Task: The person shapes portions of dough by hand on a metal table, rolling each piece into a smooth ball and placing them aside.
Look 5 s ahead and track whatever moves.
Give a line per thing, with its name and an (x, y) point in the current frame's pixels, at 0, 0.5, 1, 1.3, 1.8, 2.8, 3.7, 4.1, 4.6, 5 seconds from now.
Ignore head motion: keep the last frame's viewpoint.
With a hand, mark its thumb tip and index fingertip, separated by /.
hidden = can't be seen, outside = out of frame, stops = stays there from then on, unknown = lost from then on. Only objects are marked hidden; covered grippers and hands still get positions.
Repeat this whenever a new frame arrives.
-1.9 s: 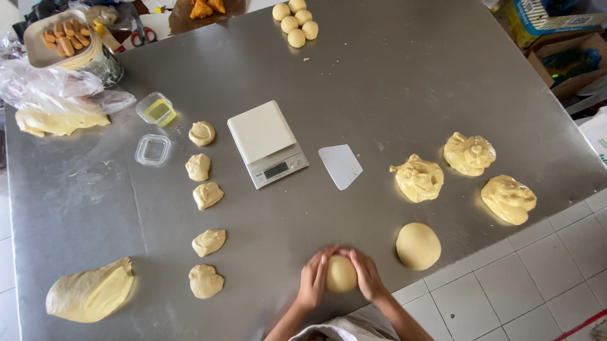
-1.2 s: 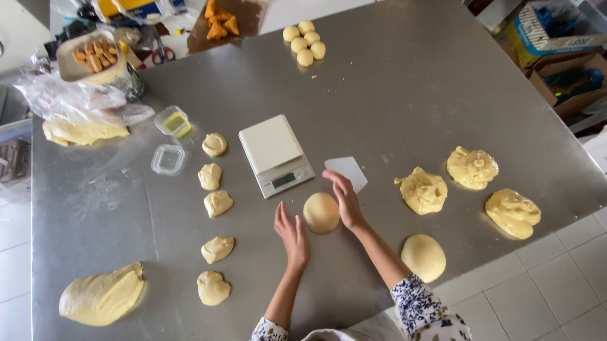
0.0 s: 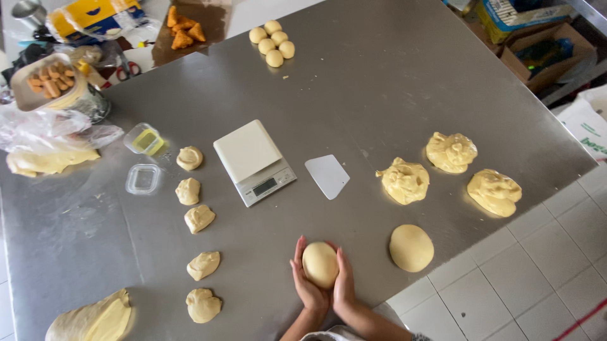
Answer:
large yellow dough ball: (320, 264) (363, 215) (367, 224) stops
large yellow dough portion: (404, 181) (404, 181) (398, 181) (395, 151) (333, 226) (303, 251) (304, 246) (270, 264) (296, 260) (270, 255)
left hand: (291, 259)/(302, 238) (358, 206)/(346, 188) (356, 194)/(357, 187) (334, 205)/(335, 195) (288, 222)/(318, 194) (270, 247)/(282, 239) (279, 269)/(268, 239) (242, 264)/(256, 254) (271, 252)/(263, 249) (246, 262)/(252, 252)
right hand: (346, 250)/(331, 243) (377, 200)/(376, 192) (394, 201)/(389, 179) (380, 149)/(383, 135) (345, 219)/(349, 164) (307, 263)/(321, 220) (297, 247)/(303, 251) (313, 218)/(309, 201) (291, 246)/(292, 232) (310, 233)/(299, 236)

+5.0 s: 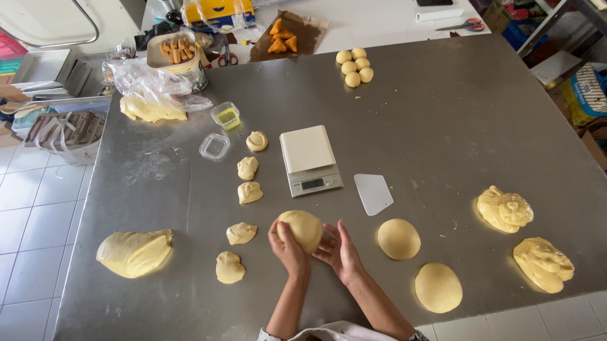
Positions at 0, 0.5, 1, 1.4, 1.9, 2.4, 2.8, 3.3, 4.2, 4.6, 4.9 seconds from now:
large yellow dough portion: (301, 231) (329, 255) (337, 240) (335, 303) (338, 268) (320, 231) (324, 261) (327, 271) (329, 242) (331, 282) (335, 266)
left hand: (281, 225)/(287, 220) (298, 228)/(297, 215) (330, 224)/(328, 214) (343, 313)/(333, 277) (308, 257)/(315, 239) (313, 208)/(318, 200) (317, 246)/(322, 236) (296, 254)/(306, 238) (318, 228)/(325, 220) (322, 274)/(319, 255) (307, 255)/(320, 242)
right hand: (343, 222)/(330, 224) (305, 231)/(317, 225) (348, 219)/(339, 216) (348, 277)/(341, 278) (361, 260)/(349, 250) (326, 209)/(320, 204) (334, 246)/(326, 240) (353, 258)/(345, 248) (339, 226)/(331, 222) (339, 272)/(343, 253) (359, 253)/(345, 245)

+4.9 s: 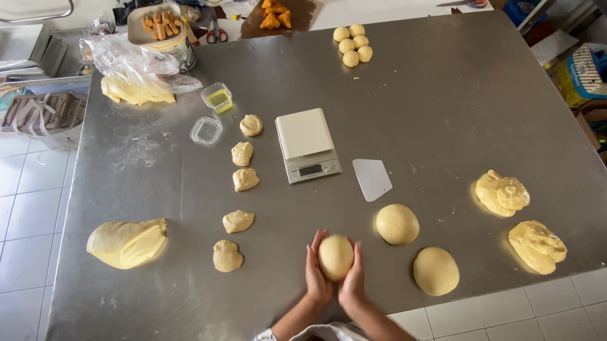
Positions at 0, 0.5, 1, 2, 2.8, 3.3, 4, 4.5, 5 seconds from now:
large yellow dough portion: (336, 257) (328, 212) (327, 281) (328, 216) (333, 267) (327, 211) (337, 267) (334, 236) (345, 230)
left hand: (308, 246)/(321, 233) (318, 195)/(322, 185) (321, 275)/(320, 255) (316, 199)/(323, 193) (308, 257)/(312, 238) (306, 192)/(313, 183) (322, 254)/(328, 238) (312, 234)/(326, 218) (328, 211)/(334, 198)
right hand: (360, 244)/(346, 235) (335, 192)/(326, 187) (338, 266)/(330, 253) (335, 194)/(326, 197) (359, 257)/(352, 241) (335, 188)/(322, 187) (350, 251)/(339, 238) (361, 226)/(347, 216) (362, 206)/(345, 207)

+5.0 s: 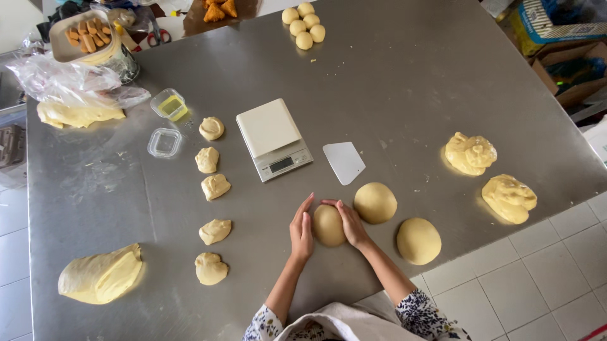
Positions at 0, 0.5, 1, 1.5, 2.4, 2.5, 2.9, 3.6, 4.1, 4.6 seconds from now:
large yellow dough portion: (328, 224) (332, 234) (327, 233) (438, 189) (429, 201) stops
large yellow dough portion: (469, 153) (469, 153) (469, 153) (469, 153) (468, 145) (496, 128) (441, 145) (299, 226) (304, 226) (289, 234)
left hand: (307, 211)/(311, 196) (309, 229)/(312, 213) (308, 229)/(315, 213) (333, 220)/(323, 195) (285, 239)/(283, 224) (277, 240)/(278, 225) (330, 224)/(323, 192) (309, 229)/(295, 232) (262, 223)/(271, 211) (265, 225)/(275, 222)
right hand: (341, 199)/(324, 201) (335, 226)/(337, 209) (330, 222)/(328, 211) (461, 178)/(444, 169) (471, 134)/(481, 124) (497, 107)/(516, 108) (467, 145)/(470, 96) (317, 202)/(290, 217) (314, 204)/(309, 203) (301, 243)/(309, 208)

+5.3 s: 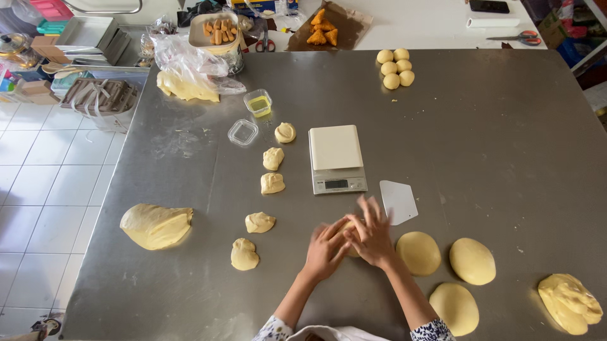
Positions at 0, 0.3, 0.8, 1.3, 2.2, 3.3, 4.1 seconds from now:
large yellow dough portion: (352, 238) (351, 228) (337, 288) (350, 245) (344, 267) (350, 230) (345, 276)
left hand: (345, 240)/(348, 224) (350, 212)/(355, 205) (339, 291)/(337, 266) (319, 244)/(336, 230) (337, 248)/(343, 245) (345, 207)/(350, 200) (325, 262)/(328, 246)
right hand: (349, 230)/(352, 214) (360, 212)/(356, 204) (350, 273)/(345, 259) (375, 234)/(358, 226) (358, 257)/(351, 250) (357, 209)/(350, 205) (375, 271)/(370, 255)

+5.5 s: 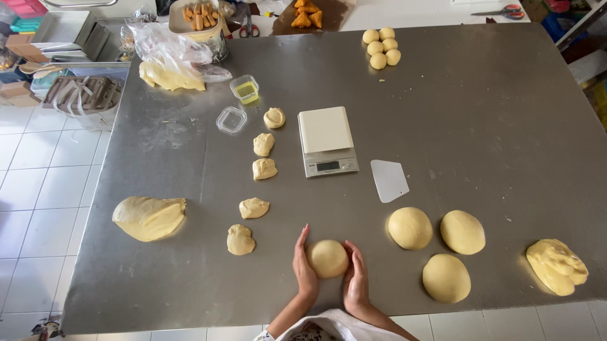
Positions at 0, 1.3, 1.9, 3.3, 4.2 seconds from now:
large yellow dough portion: (328, 259) (337, 270) (339, 197) (339, 221) (344, 263)
left hand: (301, 243)/(307, 226) (318, 259)/(319, 238) (317, 194)/(316, 184) (315, 219)/(328, 207) (334, 256)/(338, 239)
right hand: (359, 246)/(348, 237) (370, 258)/(365, 243) (368, 172)/(361, 168) (356, 203)/(345, 194) (359, 243)/(345, 238)

